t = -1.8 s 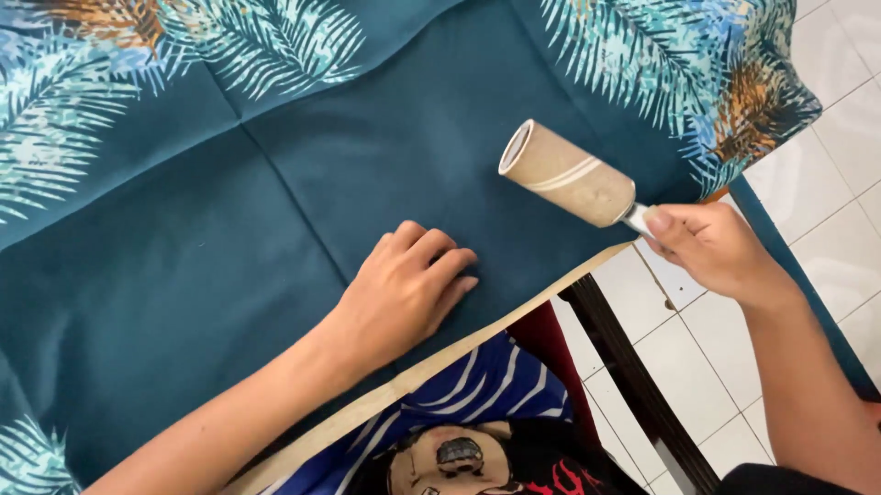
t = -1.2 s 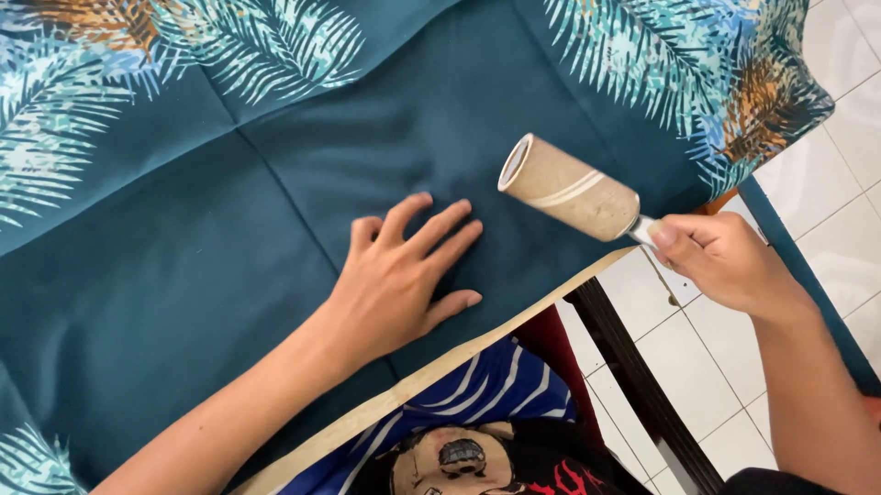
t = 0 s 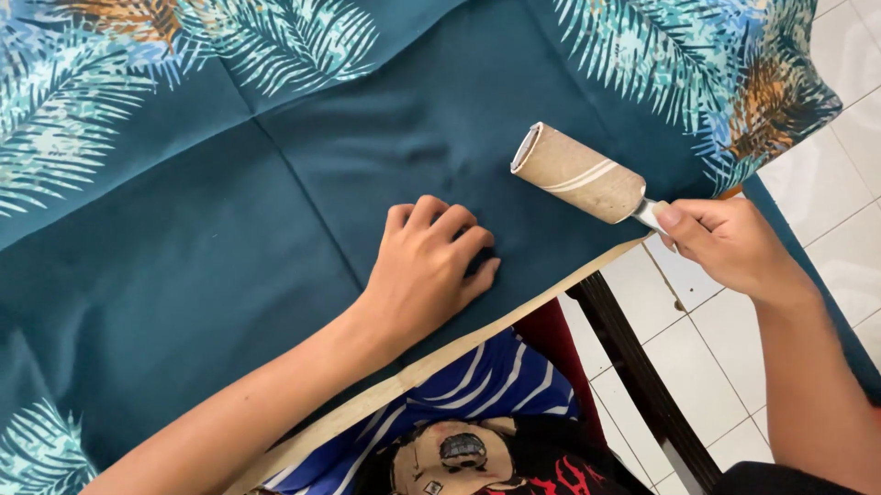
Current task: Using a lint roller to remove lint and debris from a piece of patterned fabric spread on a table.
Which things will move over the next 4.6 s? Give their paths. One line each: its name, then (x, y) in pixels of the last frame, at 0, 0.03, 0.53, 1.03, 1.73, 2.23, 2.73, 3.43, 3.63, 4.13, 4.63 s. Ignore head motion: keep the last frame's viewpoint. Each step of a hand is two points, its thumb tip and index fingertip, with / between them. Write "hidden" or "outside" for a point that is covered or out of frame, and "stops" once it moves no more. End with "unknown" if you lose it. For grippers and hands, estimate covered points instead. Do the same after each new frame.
lint roller with beige roll and white handle: (589, 180) (590, 181) (571, 204) (526, 270) (595, 287) (577, 309) (609, 296) (585, 290) (550, 306) (585, 266) (629, 356)
left hand: (490, 256)/(480, 246) (488, 252)/(480, 245) (492, 281)/(483, 222) (458, 340)/(438, 194) (452, 342)/(432, 194) stops
right hand: (660, 207)/(681, 255) (660, 207)/(680, 254) (651, 247)/(675, 272) (592, 345)/(607, 345) (624, 397)/(645, 426) (613, 422)/(633, 436) (632, 398)/(663, 389) (607, 384)/(629, 370) (597, 391)/(616, 369) (661, 344)/(669, 304) (739, 356)/(698, 321)

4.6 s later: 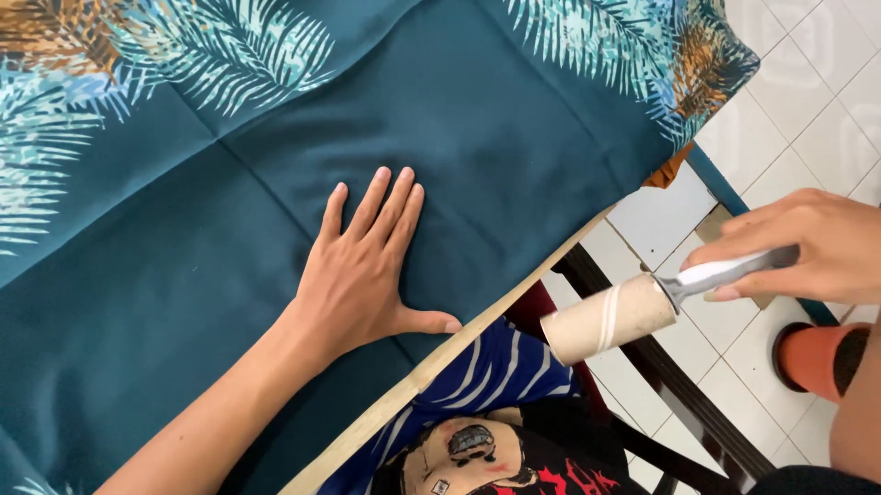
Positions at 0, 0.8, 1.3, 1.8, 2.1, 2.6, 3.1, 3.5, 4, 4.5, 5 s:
lint roller with beige roll and white handle: (622, 313) (575, 188) (605, 147) (624, 205) (613, 169) (701, 96) (728, 116) (676, 119) (674, 110) (531, 184) (547, 90)
left hand: (461, 332)/(419, 186) (463, 335)/(420, 188) (460, 331)/(420, 187) (453, 329)/(419, 186) (501, 97)/(517, 39) (511, 117)/(507, 25) (510, 123)/(490, 14) (618, 424)/(644, 403) (587, 327)/(593, 284) (389, 342)/(344, 245) (384, 165)/(386, 125)
right hand: (720, 293)/(677, 270) (630, 259)/(648, 255) (690, 196)/(680, 176) (725, 201)/(689, 178) (703, 203)/(685, 182) (762, 165)/(765, 202) (781, 195)/(767, 220) (729, 177)/(746, 214) (724, 179)/(737, 216) (605, 239)/(622, 237) (624, 141)/(639, 142)

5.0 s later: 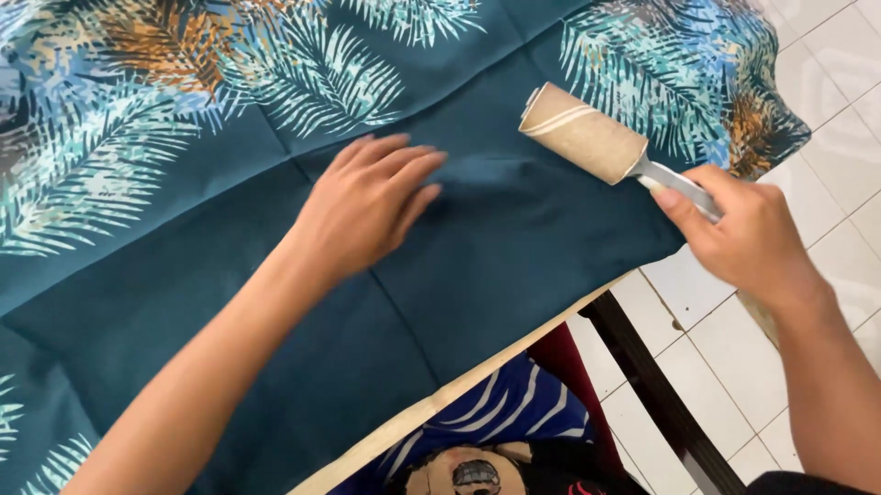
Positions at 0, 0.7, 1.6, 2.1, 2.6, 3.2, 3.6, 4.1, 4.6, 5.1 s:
lint roller with beige roll and white handle: (595, 140) (566, 135) (622, 283) (573, 219) (589, 215) (624, 161) (588, 248) (623, 203) (507, 212) (448, 186)
left hand: (436, 193)/(442, 158) (473, 249)/(459, 116) (487, 169)/(500, 121) (488, 171)/(499, 120) (489, 171)/(499, 118) (592, 366)/(582, 386) (516, 287)/(487, 168) (452, 278)/(425, 185) (298, 373)/(255, 301) (299, 377)/(252, 301)
right hand: (667, 196)/(682, 199) (640, 144)/(710, 148) (696, 254)/(735, 249) (640, 211)/(706, 212) (656, 209)/(708, 224) (689, 162)/(702, 192) (660, 238)/(719, 241) (701, 256)/(723, 270) (588, 268)/(604, 271) (527, 220)/(565, 214)

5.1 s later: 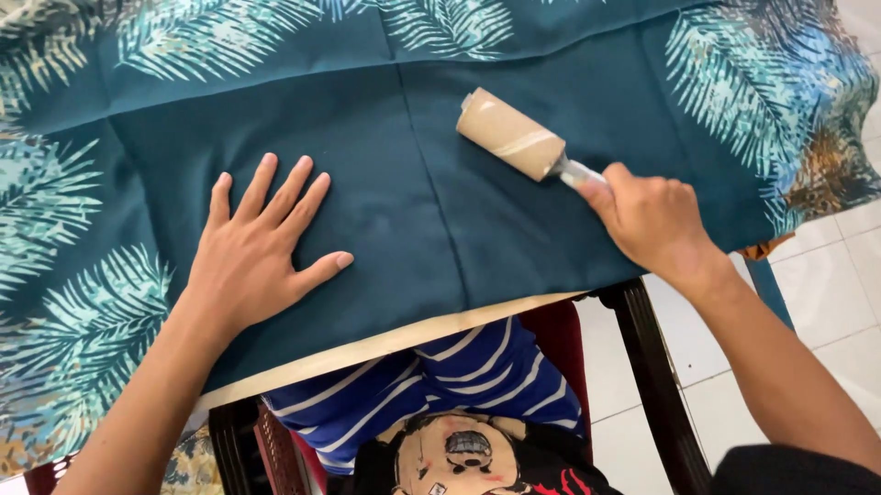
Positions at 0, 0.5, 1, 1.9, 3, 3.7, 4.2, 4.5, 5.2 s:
lint roller with beige roll and white handle: (520, 140) (528, 242) (523, 217) (513, 185) (493, 130) (528, 232) (531, 219) (560, 290) (614, 221)
left hand: (345, 257)/(326, 176) (350, 232)/(323, 179) (447, 162)/(460, 110) (402, 327)/(394, 337) (402, 109)/(404, 62) (413, 104)/(406, 59) (464, 117)/(485, 75) (465, 117)/(484, 74) (538, 150)/(564, 111)
right hand: (586, 190)/(622, 197) (613, 265)/(626, 244) (599, 248)/(623, 239) (595, 213)/(600, 217) (566, 158)/(597, 144) (614, 237)/(624, 197) (605, 232)/(639, 211) (638, 286)/(663, 256) (676, 238)/(728, 223)

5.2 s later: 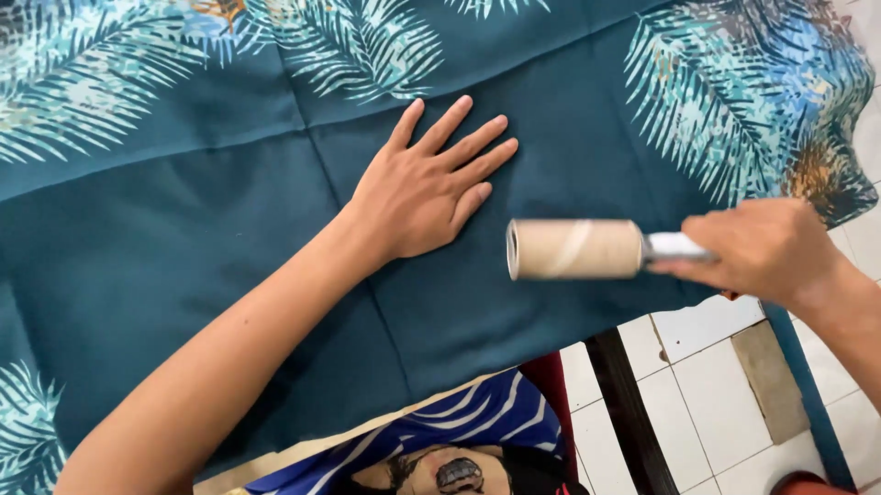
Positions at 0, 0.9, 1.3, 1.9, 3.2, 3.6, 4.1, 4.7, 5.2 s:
lint roller with beige roll and white handle: (588, 249) (652, 143) (647, 148) (641, 155) (625, 153) (671, 92) (664, 102) (525, 220) (501, 226)
left hand: (489, 191)/(518, 141) (543, 325)/(565, 253) (558, 270)/(555, 209) (524, 214)/(519, 250) (535, 356)/(566, 326) (615, 309)/(635, 223) outside (365, 280)/(330, 191) (363, 315)/(326, 219)
right hand: (657, 269)/(714, 254) (713, 190)/(756, 226) (711, 190)/(750, 229) (707, 194)/(744, 231) (695, 198)/(754, 229) (726, 152)/(726, 198) (723, 160)/(749, 217) (600, 274)/(645, 268) (584, 263)/(620, 259)

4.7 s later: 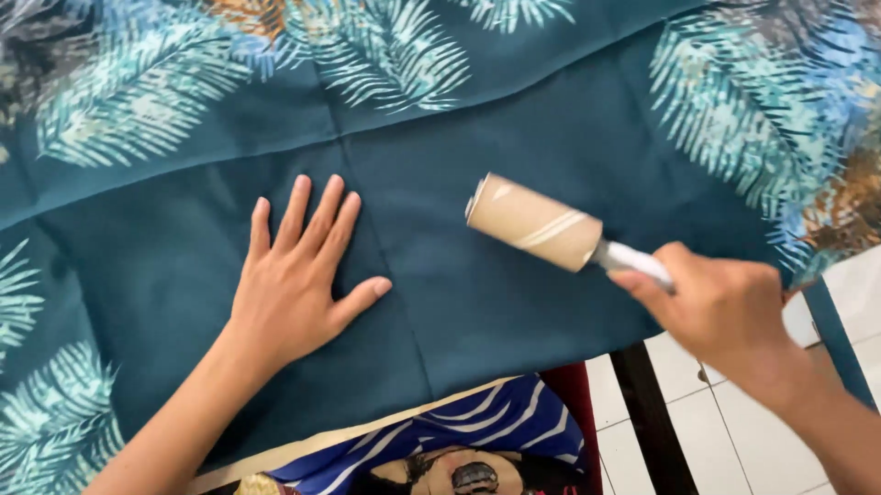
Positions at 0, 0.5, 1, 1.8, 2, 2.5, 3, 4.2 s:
lint roller with beige roll and white handle: (546, 228) (522, 234) (554, 310) (339, 140) (323, 185) (350, 173) (352, 175) (212, 396)
left hand: (386, 283)/(356, 198) (384, 316)/(351, 225) (420, 413)/(403, 361) (214, 326)/(146, 254) (217, 325)/(143, 253) (243, 321)/(182, 304) (243, 455)/(256, 451) (220, 215)/(238, 165)
right hand: (622, 284)/(671, 280) (604, 273)/(643, 271) (634, 324)/(659, 301) (444, 186)/(454, 155) (420, 208)/(409, 169) (452, 200)/(451, 175) (446, 211)/(459, 193) (297, 485)/(287, 441)

